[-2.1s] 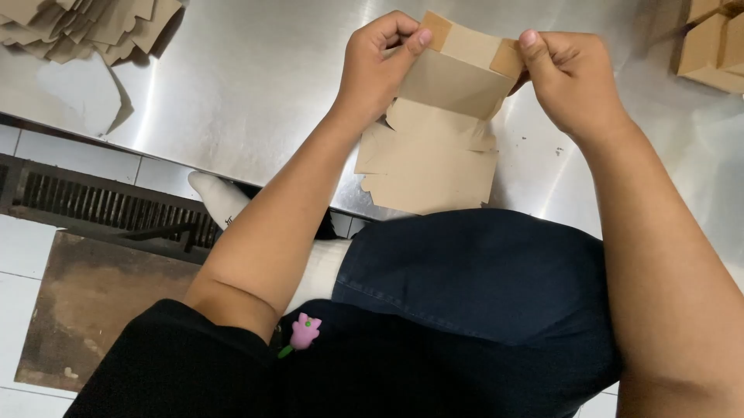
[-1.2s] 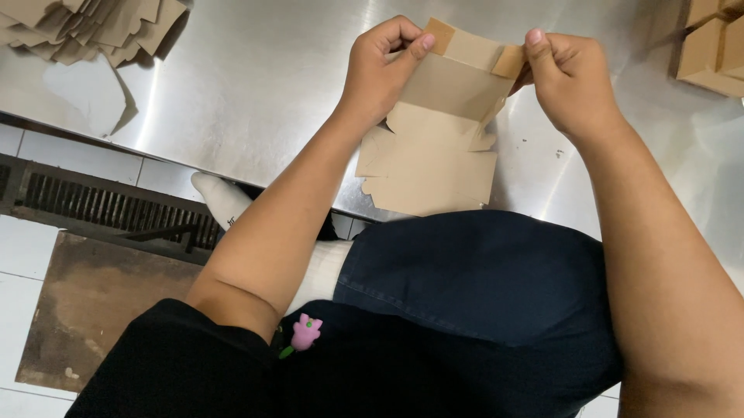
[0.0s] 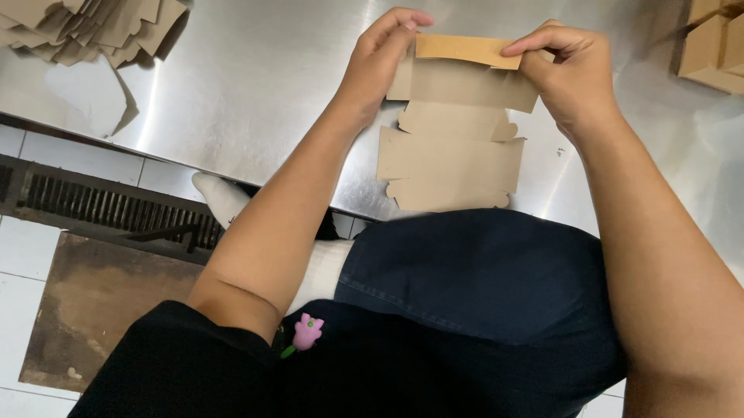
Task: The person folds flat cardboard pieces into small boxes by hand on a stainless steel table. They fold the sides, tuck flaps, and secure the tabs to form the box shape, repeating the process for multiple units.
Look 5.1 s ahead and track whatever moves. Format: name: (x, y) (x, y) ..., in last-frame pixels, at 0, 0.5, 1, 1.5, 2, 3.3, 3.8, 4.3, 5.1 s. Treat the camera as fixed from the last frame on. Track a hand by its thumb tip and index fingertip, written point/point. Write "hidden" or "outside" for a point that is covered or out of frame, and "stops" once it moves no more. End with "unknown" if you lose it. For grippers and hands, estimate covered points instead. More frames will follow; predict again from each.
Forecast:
brown die-cut cardboard box blank: (456, 120) (442, 119) (441, 125) (436, 128) (436, 133) stops
left hand: (410, 26)/(431, 28) (433, 50)/(433, 36) (440, 55)/(444, 57) (445, 63)/(450, 63) (453, 76)/(448, 85) (454, 85)/(462, 96) (454, 86)/(460, 94) (451, 81)/(453, 97) (452, 77)/(450, 83)
right hand: (531, 60)/(504, 52) (506, 61)/(505, 42) (495, 76)/(514, 86) (490, 84)/(505, 98) (489, 85)/(487, 96) (470, 91)/(474, 96) (465, 78)/(489, 95) (470, 80)/(470, 82) (469, 76)/(472, 74)

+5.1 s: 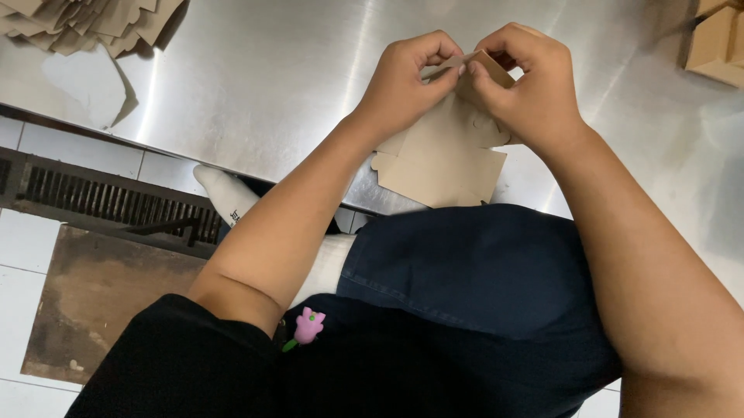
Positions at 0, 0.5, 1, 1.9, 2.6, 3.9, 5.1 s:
brown die-cut cardboard box blank: (445, 130) (446, 129) (444, 127) (452, 105) (461, 128) (471, 119) (462, 121)
left hand: (459, 69)/(457, 75) (463, 66)/(449, 80) (457, 66)/(450, 78) (431, 22)/(430, 28) (468, 76)/(457, 85) (454, 53)/(449, 69) (447, 53)/(443, 58)
right hand: (476, 68)/(479, 66) (483, 58)/(482, 70) (481, 62)/(478, 65) (536, 40)/(525, 55) (484, 79)/(491, 90) (527, 59)/(521, 73) (522, 68)/(526, 79)

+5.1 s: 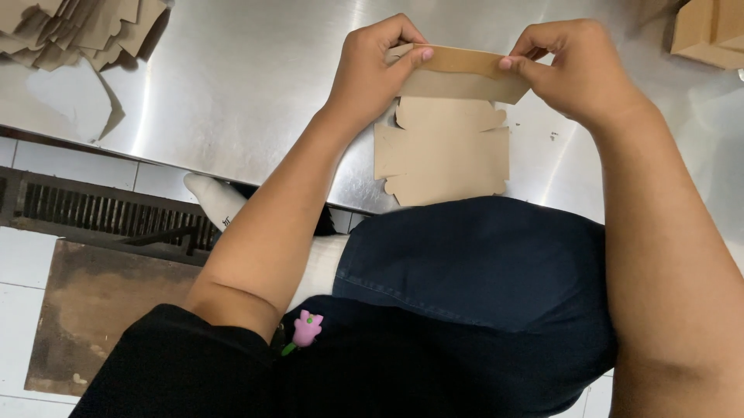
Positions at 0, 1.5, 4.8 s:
brown die-cut cardboard box blank: (449, 116) (448, 116) (464, 98)
left hand: (428, 50)/(425, 55) (415, 25)/(422, 16) outside
right hand: (505, 61)/(510, 71) (506, 43)/(520, 63) (550, 16)/(545, 31)

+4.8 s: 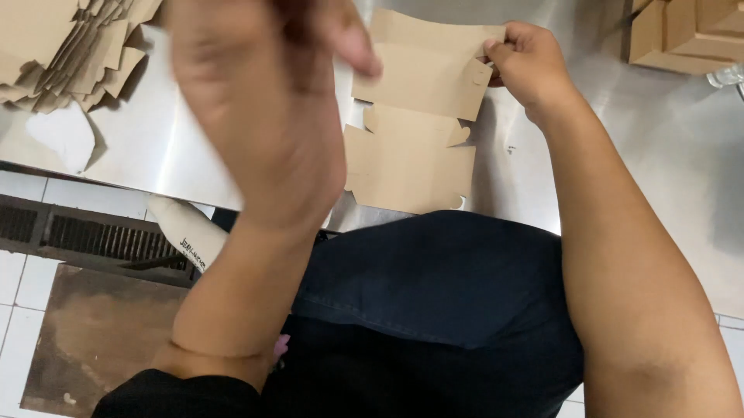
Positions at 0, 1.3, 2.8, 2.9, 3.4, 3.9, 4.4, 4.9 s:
brown die-cut cardboard box blank: (418, 122) (361, 61) (366, 96) (366, 97) (382, 115) (397, 107) (410, 98) (409, 97)
left hand: outside/(337, 10) (421, 159)/(388, 88) (399, 117)/(404, 93) (398, 119)/(401, 94) (394, 107)/(372, 46) (354, 71)/(350, 72) (355, 75)/(353, 75) (364, 82)/(361, 53)
right hand: (489, 42)/(485, 57) (469, 90)/(463, 93) (437, 61)/(452, 34) (426, 84)/(443, 57) (450, 92)/(436, 54) (458, 43)/(464, 18) outside/(479, 26) (466, 51)/(476, 17)

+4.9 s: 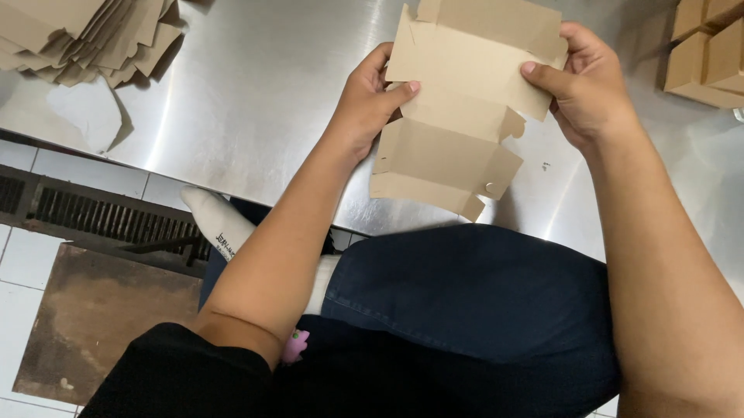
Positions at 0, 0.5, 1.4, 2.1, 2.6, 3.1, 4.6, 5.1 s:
brown die-cut cardboard box blank: (459, 104) (454, 91) (457, 111) (463, 109) (459, 110) (452, 118) (441, 100) (443, 94)
left hand: (418, 85)/(416, 55) (405, 68)/(401, 55) (428, 94)/(414, 65) (427, 137)/(430, 70) (406, 60)/(417, 83) (415, 111)/(422, 94) (410, 70)/(408, 67) (402, 68)/(402, 65)
right hand: (524, 65)/(537, 31) (505, 87)/(507, 63) (556, 64)/(531, 46) (502, 100)/(506, 95) (501, 104)/(506, 102) (491, 112)/(495, 114) (484, 94)/(486, 111) (494, 94)/(496, 117)

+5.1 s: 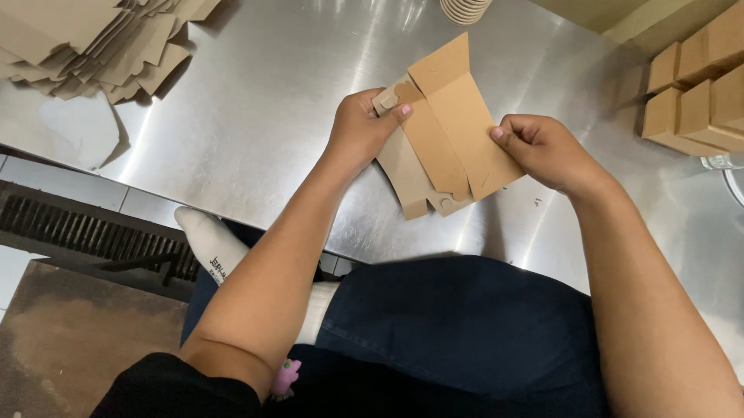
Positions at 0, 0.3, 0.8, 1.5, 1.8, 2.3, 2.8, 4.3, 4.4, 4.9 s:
brown die-cut cardboard box blank: (446, 131) (449, 153) (454, 162) (453, 118) (452, 126) (456, 134) (457, 142) (441, 117) (445, 114) (471, 123)
left hand: (409, 105)/(407, 102) (426, 122)/(424, 115) (429, 121)/(430, 121) (402, 92)/(404, 93) (409, 97)/(409, 97) (418, 98)/(419, 104) (423, 110)/(421, 117) (398, 92)/(409, 103) (406, 98)/(413, 96) (409, 133)/(410, 120)
right hand: (494, 135)/(496, 156) (483, 140)/(489, 155) (486, 107)/(481, 143) (493, 112)/(506, 152) (494, 124)/(509, 151) (498, 126)/(509, 156) (491, 115)/(492, 155) (447, 175)/(490, 89) (466, 152)/(485, 85) (533, 116)/(518, 108)

